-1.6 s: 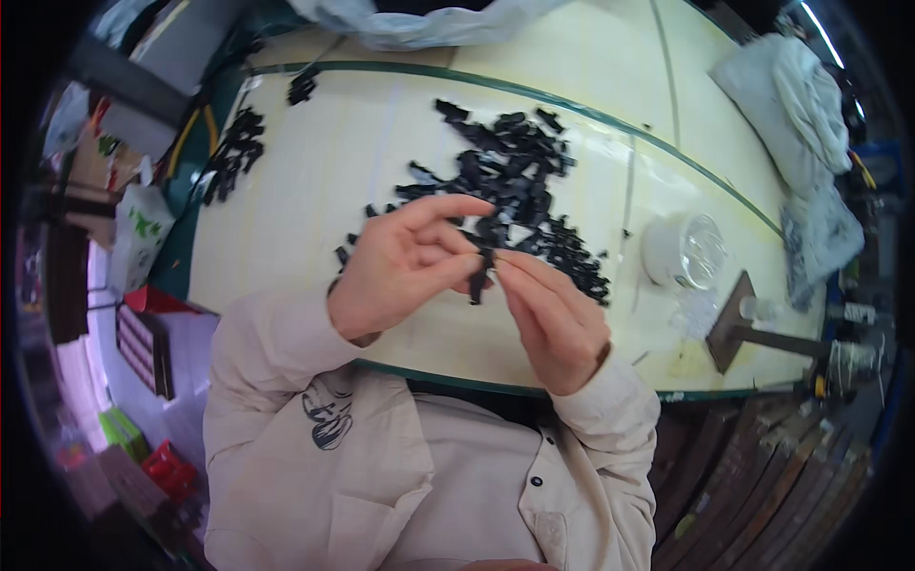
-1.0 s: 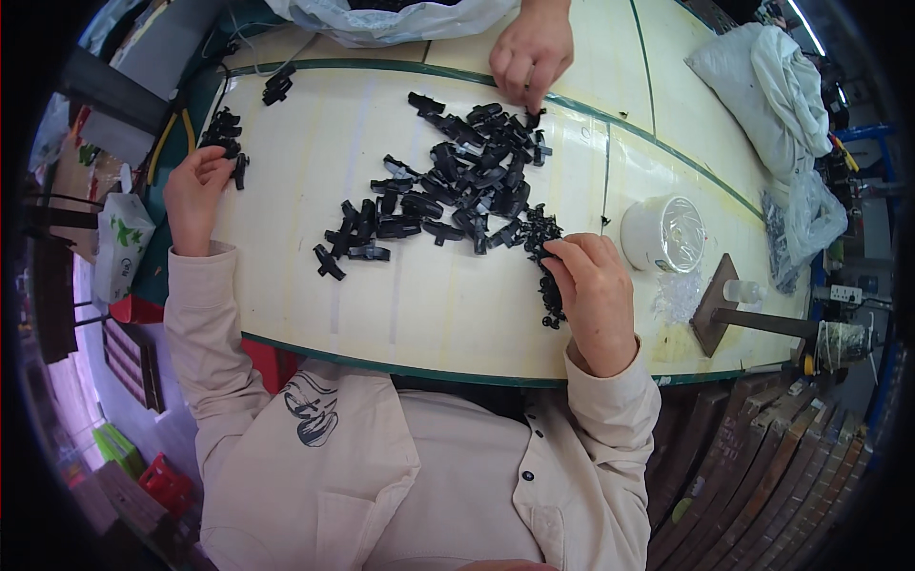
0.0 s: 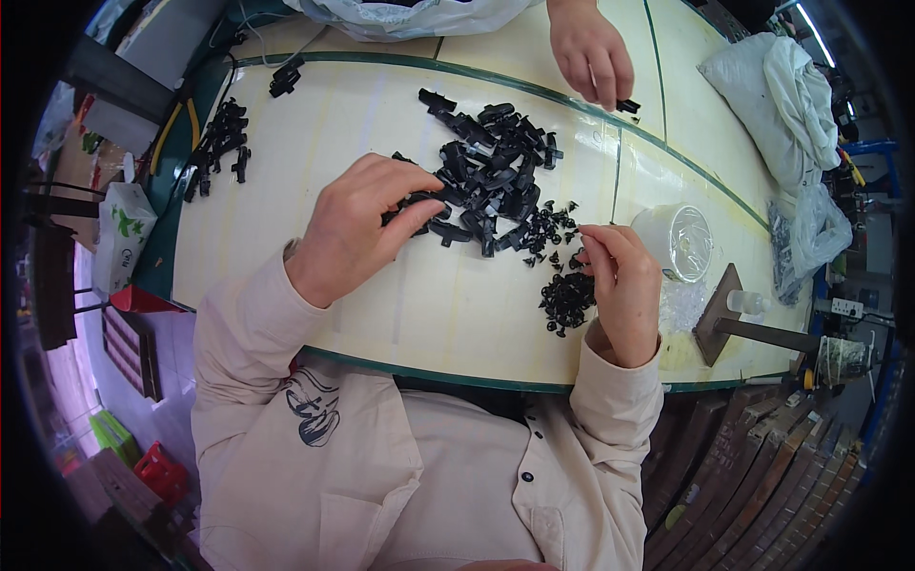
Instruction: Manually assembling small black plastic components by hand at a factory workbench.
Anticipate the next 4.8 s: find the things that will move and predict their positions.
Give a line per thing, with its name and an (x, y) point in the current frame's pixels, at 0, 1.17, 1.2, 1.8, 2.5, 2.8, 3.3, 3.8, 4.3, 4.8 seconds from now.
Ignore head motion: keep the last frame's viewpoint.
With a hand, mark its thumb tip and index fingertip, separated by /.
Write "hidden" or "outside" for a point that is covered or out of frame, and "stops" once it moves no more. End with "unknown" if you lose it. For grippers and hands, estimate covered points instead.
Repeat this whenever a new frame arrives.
small black plastic pin: (579, 231) (501, 286) (499, 286) (500, 292) (696, 247) (706, 241) (525, 290) (511, 265) (488, 257) (484, 260)
left hand: (430, 207)/(429, 184) (486, 287)/(485, 286) (485, 288)/(483, 288) (480, 292)/(483, 281) (398, 206)/(393, 186) (440, 248)/(448, 224) (458, 298)/(482, 273) (462, 269)/(502, 242) (460, 260)/(489, 243) (456, 266)/(488, 246)
right hand: (589, 242)/(582, 234) (519, 295)/(516, 280) (519, 296)/(514, 281) (533, 301)/(527, 287) (703, 257)/(704, 252) (713, 255)/(715, 246) (541, 297)/(544, 282) (523, 279)/(529, 260) (508, 277)/(508, 260) (504, 283)/(502, 264)

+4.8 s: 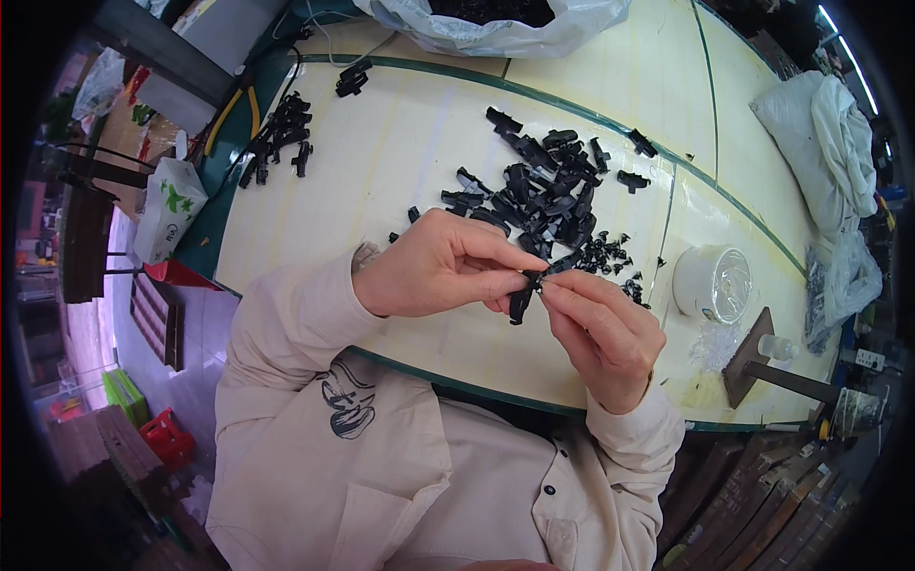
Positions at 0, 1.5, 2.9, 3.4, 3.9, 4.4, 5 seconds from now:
black plastic cross-shaped housing: (522, 295) (327, 183) stops
black plastic cross-shaped housing: hidden hidden (410, 285) (410, 285) (415, 299) (532, 274) (522, 282)
small black plastic pin: hidden (566, 307) (733, 288) (760, 292) (562, 290) (543, 310) (545, 275)
left hand: (511, 284)/(544, 269) (557, 294)/(565, 299) (444, 180)/(440, 143) (377, 231)/(364, 212) (418, 308)/(420, 288) (524, 286)/(543, 258) (516, 268)/(536, 267)
right hand: (555, 306)/(557, 288) (583, 339)/(571, 310) (743, 307)/(746, 292) (762, 310)/(766, 294) (574, 305)/(573, 287) (549, 325)/(552, 307) (558, 298)/(562, 273)

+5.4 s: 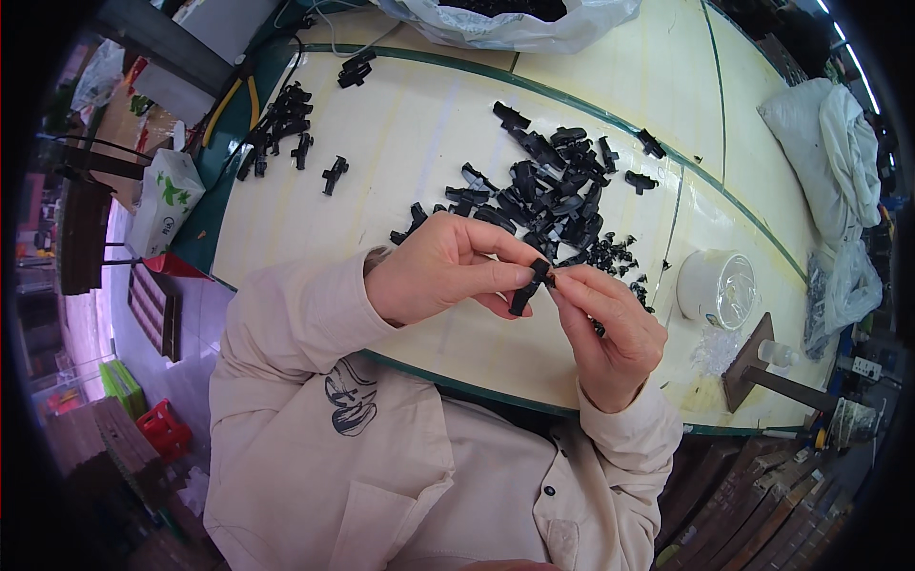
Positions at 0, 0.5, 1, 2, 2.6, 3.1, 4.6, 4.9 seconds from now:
black plastic cross-shaped housing: (528, 287) (520, 280) (324, 151) stops
small black plastic pin: hidden hidden hidden (556, 314) (558, 271) (540, 275) (721, 280) (781, 307)
left hand: (526, 273)/(543, 270) (499, 258)/(515, 251) (300, 171)/(295, 158) (543, 307)/(548, 301) (541, 271)/(554, 273) (520, 273)/(533, 274) (327, 228)/(331, 212) (400, 244)/(389, 213)
right hand: (560, 301)/(565, 277) (566, 281)/(573, 261) (606, 304)/(609, 289) (569, 346)/(567, 345) (564, 299)/(568, 278) (558, 302)/(560, 282) (733, 298)/(736, 292) (782, 327)/(789, 313)

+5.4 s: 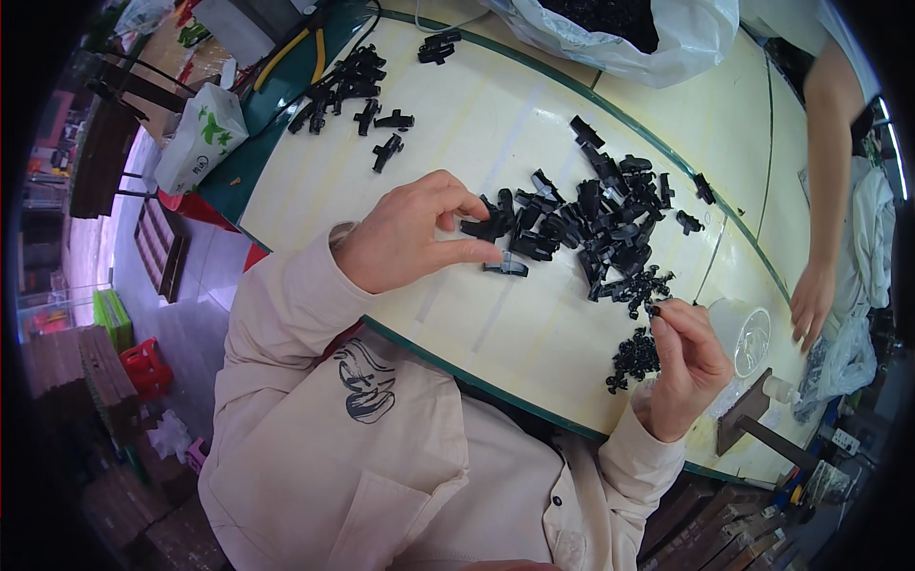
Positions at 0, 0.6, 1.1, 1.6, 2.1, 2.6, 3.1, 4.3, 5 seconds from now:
black plastic cross-shaped housing: (478, 228) (551, 268) (582, 279) (584, 299) (564, 287) (550, 297) (545, 308) (544, 292) (572, 287)
small black plastic pin: (653, 310) (630, 306) (614, 306) (610, 302) (691, 326) (759, 351) (752, 349) (761, 355) (620, 299)
left hand: (481, 253)/(474, 222) (550, 281)/(549, 266) (566, 286)/(593, 234) (570, 300)/(587, 283) (548, 293)/(560, 280) (536, 297)/(549, 287) (530, 308)/(543, 297) (531, 290)/(544, 284) (557, 285)/(574, 279)
right hand: (651, 326)/(663, 311) (630, 321)/(642, 308) (617, 322)/(631, 312) (612, 321)/(628, 307) (696, 347)/(713, 338) (763, 366)/(769, 357) (756, 361)/(762, 355) (758, 366)/(765, 353) (621, 316)/(632, 302)

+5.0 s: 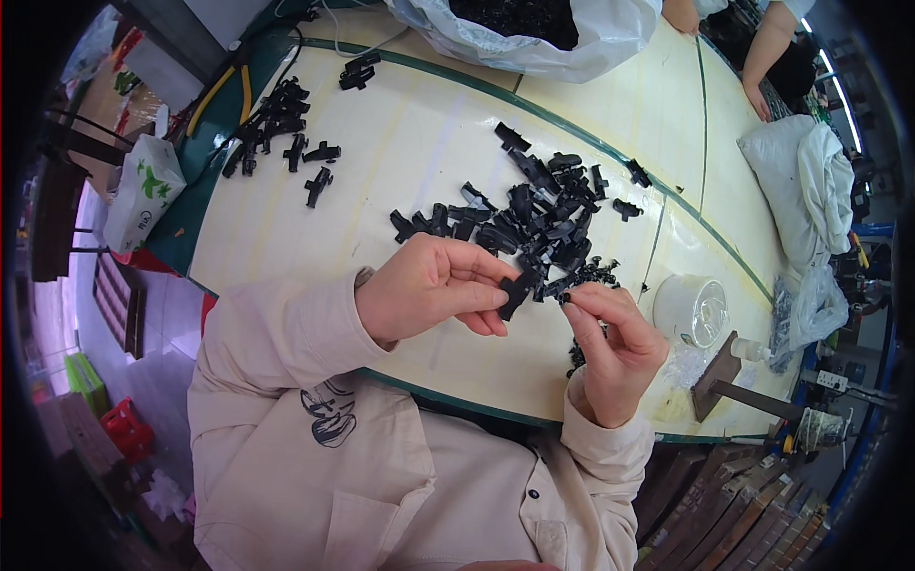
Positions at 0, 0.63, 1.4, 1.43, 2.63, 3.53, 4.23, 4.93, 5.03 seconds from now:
black plastic cross-shaped housing: (515, 293) (511, 296) (514, 295) (515, 294) (359, 190) hidden (609, 159) (361, 129) (361, 129)
black plastic cross-shaped housing: hidden hidden hidden hidden (532, 274) (589, 342) (610, 310) (516, 372) (515, 375)
small black plastic pin: (565, 297) (544, 294) (538, 290) (540, 290) hidden hidden hidden hidden hidden
left hand: (498, 294)/(516, 284) (500, 300)/(517, 289) (500, 306)/(516, 292) (502, 305)/(518, 292) (353, 206)/(360, 189) (550, 217)/(542, 209) (627, 191)/(638, 190) (534, 364)/(557, 347) (528, 374)/(554, 356)
right hand: (569, 313)/(577, 299) (556, 308)/(564, 297) (547, 311)/(558, 290) (549, 309)/(563, 288) (534, 309)/(551, 283) (574, 322)/(591, 314) (605, 329)/(629, 334) (547, 381)/(546, 374) (547, 381)/(549, 372)

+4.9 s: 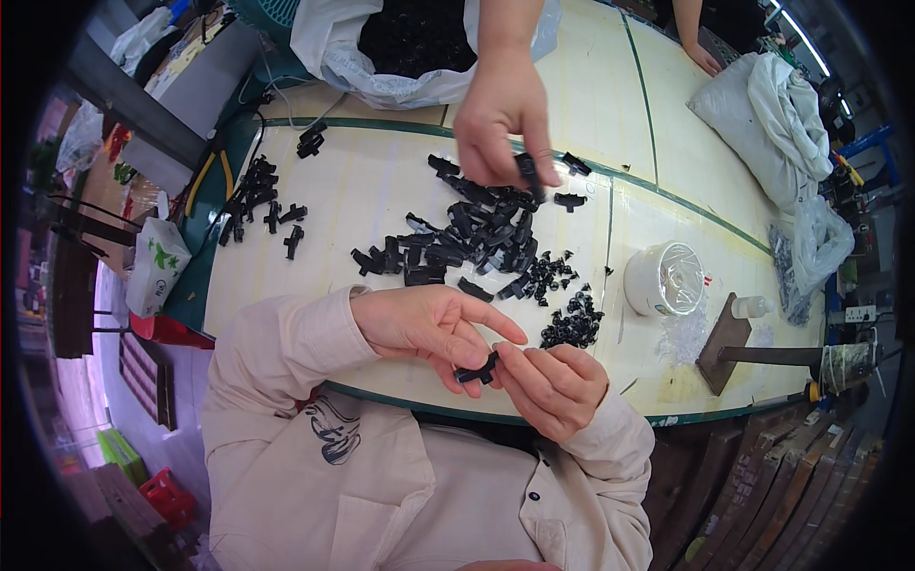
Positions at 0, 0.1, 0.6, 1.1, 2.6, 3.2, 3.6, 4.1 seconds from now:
black plastic cross-shaped housing: (478, 370) (476, 372) (447, 301) (438, 342) (440, 304) (467, 313) (486, 310) (483, 306)
small black plastic pin: hidden hidden (568, 370) (533, 361) (505, 314) (685, 295) (709, 297) (573, 304)
left hand: (485, 357)/(518, 342) (481, 367)/(517, 350) (446, 296)/(464, 290) (468, 326)/(481, 332) (463, 294)/(477, 303) (462, 304)/(487, 302) (481, 297)/(502, 298) (478, 309)/(504, 302)
right hand: (515, 376)/(507, 367) (513, 375)/(510, 365) (579, 379)/(585, 357) (543, 382)/(537, 366) (537, 343)/(539, 316) (688, 308)/(694, 300) (709, 313)/(714, 301) (579, 318)/(582, 300)

